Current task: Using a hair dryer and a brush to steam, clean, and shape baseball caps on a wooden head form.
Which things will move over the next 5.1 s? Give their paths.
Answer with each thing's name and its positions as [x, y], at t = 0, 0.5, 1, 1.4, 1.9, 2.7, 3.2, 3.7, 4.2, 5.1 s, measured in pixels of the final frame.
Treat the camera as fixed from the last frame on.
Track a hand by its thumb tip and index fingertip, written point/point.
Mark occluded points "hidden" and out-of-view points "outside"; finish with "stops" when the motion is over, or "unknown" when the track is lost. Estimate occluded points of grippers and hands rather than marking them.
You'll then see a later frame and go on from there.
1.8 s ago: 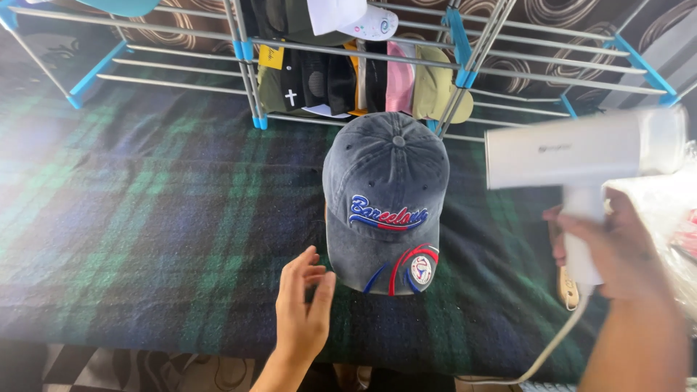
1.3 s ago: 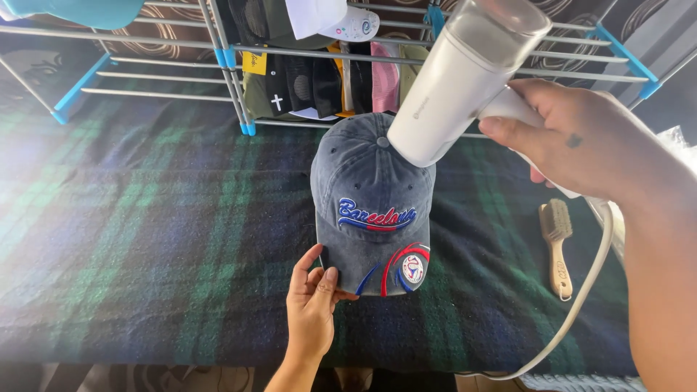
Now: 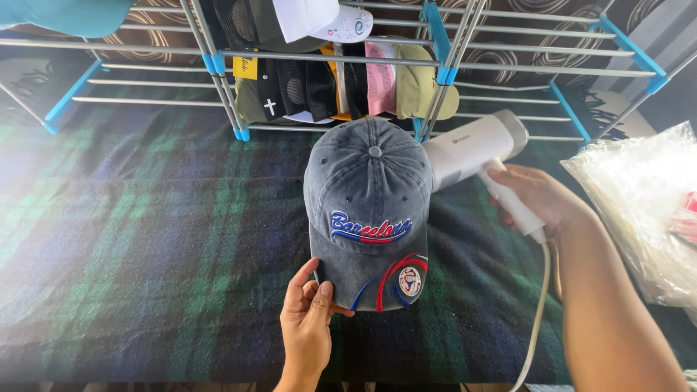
white handheld steamer: [477, 152] [463, 79] [458, 86] [502, 156] [508, 151] [480, 127] [471, 161] [465, 262] [376, 116] [293, 283]
left hand: [325, 287]/[317, 260] [323, 289]/[317, 262] [323, 290]/[318, 263] [322, 288]/[316, 262] [320, 289]/[316, 263] [322, 288]/[316, 262] [322, 288]/[316, 262] [322, 288]/[316, 261] [323, 288]/[314, 261] [328, 313]/[326, 294]
right hand: [490, 170]/[486, 184] [500, 110]/[498, 103] [479, 105]/[482, 117] [512, 181]/[512, 188] [507, 199]/[513, 185] [491, 198]/[499, 154] [473, 237]/[499, 182] [468, 321]/[491, 321] [419, 182]/[420, 122] [386, 297]/[352, 246]

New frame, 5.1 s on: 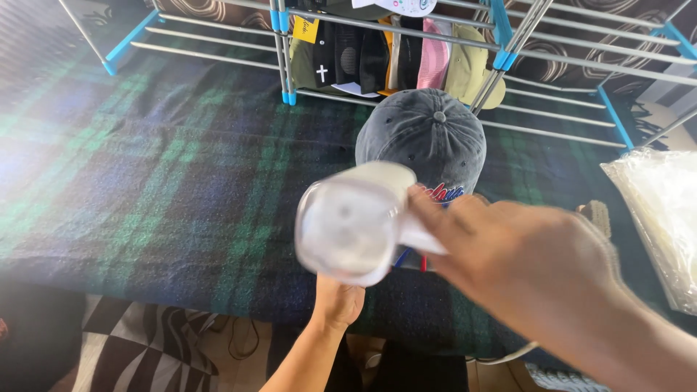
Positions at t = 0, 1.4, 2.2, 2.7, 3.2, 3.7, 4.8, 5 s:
white handheld steamer: [357, 221] [277, 130] [323, 173] [320, 196] [306, 166] [273, 98] [405, 28] [369, 34]
left hand: [365, 268]/[366, 250] [314, 171]/[333, 176] [347, 205]/[345, 214] [348, 216]/[351, 219] [323, 190]/[319, 199] [300, 145]/[291, 141] [384, 49]/[359, 61] [358, 56]/[338, 54]
right hand: [444, 245]/[421, 191] [374, 261]/[367, 221] [489, 156]/[488, 127] [487, 157]/[486, 128] [487, 155]/[487, 127] [490, 142]/[481, 125] stops

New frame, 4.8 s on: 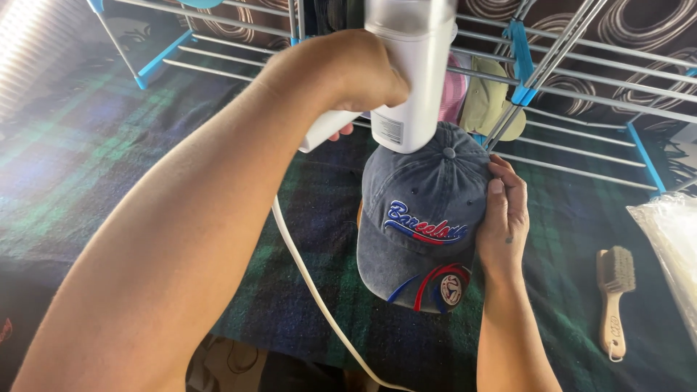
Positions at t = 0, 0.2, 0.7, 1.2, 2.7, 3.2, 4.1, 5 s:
white handheld steamer: [408, 71] [374, 74] [312, 151] [317, 113] [282, 184] [451, 89] [327, 228] [326, 180]
left hand: [386, 92]/[362, 100] [360, 95]/[343, 91] [310, 178]/[303, 187] [323, 163]/[311, 160] [299, 214]/[285, 214] [430, 136]/[386, 120] [341, 246]/[338, 237] [344, 221]/[328, 181]
right hand: [496, 184]/[489, 166] [497, 183]/[489, 166] [499, 183]/[491, 166] [497, 185]/[490, 167] [476, 126]/[463, 112] [461, 139]/[439, 123] [449, 122]/[436, 118] [459, 128]/[439, 120]

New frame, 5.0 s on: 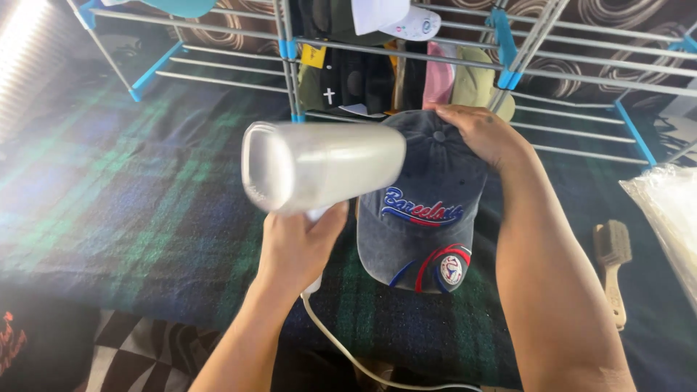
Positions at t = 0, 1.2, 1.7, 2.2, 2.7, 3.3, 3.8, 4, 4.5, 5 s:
white handheld steamer: [321, 169] [421, 250] [557, 280] [567, 202] [559, 117] [548, 194] [603, 238] [624, 239] [609, 212] [558, 242]
gray Barcelona baseball cap: [423, 199] [419, 171] [423, 213] [423, 213] [423, 200] [419, 196] [427, 206] [422, 200] [417, 195] [418, 197]
left hand: [340, 207]/[323, 171] [394, 290]/[365, 256] [503, 345]/[487, 275] [506, 362]/[506, 307] [374, 270]/[346, 250] [377, 257]/[380, 247] [471, 122]/[461, 98] [484, 74]/[466, 101] [454, 80]/[449, 122] [450, 89]/[438, 109]
right hand: [447, 113]/[427, 107] [490, 141]/[475, 126] [511, 363]/[478, 317] [545, 251]/[528, 293] [538, 193]/[538, 169] [522, 254]/[534, 222] [571, 275]/[559, 290] [584, 276]/[569, 302] [568, 251]/[565, 305] [525, 277]/[514, 308]

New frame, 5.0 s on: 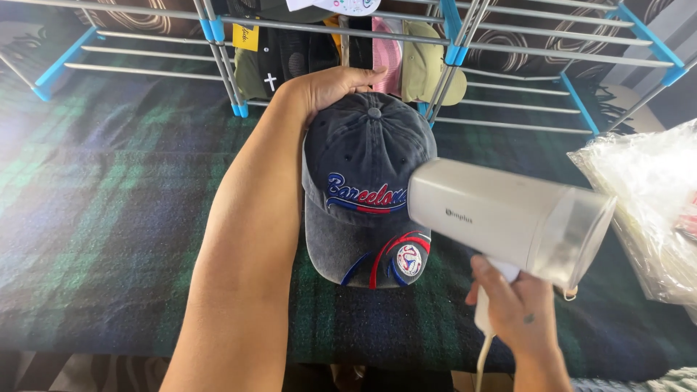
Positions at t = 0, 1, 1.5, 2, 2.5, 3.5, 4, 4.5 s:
white handheld steamer: [509, 223] [501, 213] [523, 168] [501, 180] [508, 191] [488, 70] [495, 177] [446, 79]
left hand: [388, 69]/[383, 91] [376, 68]/[381, 113] [376, 68]/[381, 113] [377, 68]/[381, 114] [376, 69]/[380, 113] [375, 67]/[379, 112] [370, 65]/[378, 108] [335, 80]/[356, 105]
right hand: [479, 262]/[470, 293] [484, 233]/[473, 243] [504, 209]/[500, 219] [501, 200]/[480, 212] [494, 220]/[482, 222] [497, 114]/[503, 110] [494, 199]/[484, 208] [464, 140]/[474, 131]

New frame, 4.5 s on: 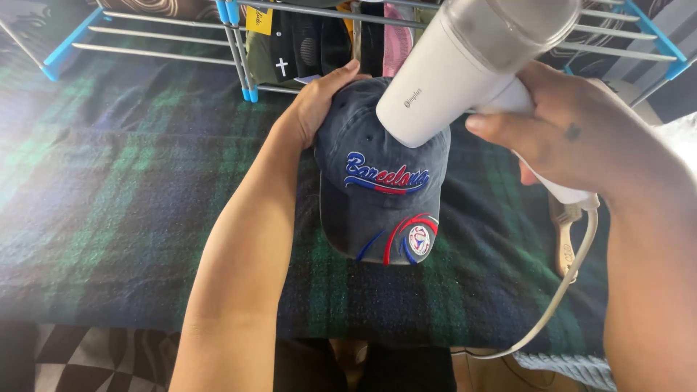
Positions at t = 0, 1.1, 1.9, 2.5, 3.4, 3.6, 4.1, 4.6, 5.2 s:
white handheld steamer: [470, 63] [372, 188] [319, 203] [331, 198] [264, 159] [390, 171] [434, 208] [507, 221] [440, 258]
gray Barcelona baseball cap: [382, 170] [389, 115] [387, 157] [394, 152] [388, 134] [335, 136] [380, 161] stops
left hand: [359, 63]/[375, 90] [301, 231]/[353, 209] [281, 246]/[361, 209] [296, 235]/[365, 208] [288, 243]/[355, 208] [325, 237]/[352, 203] [334, 227]/[364, 206] [329, 227]/[355, 208] [345, 236]/[382, 223]
right hand: [486, 123]/[493, 116] [400, 252]/[427, 222] [375, 254]/[398, 231] [390, 254]/[409, 230] [323, 218]/[335, 190] [412, 252]/[439, 257] [454, 266]/[477, 272] [512, 276]/[520, 275] [461, 309]/[490, 303]

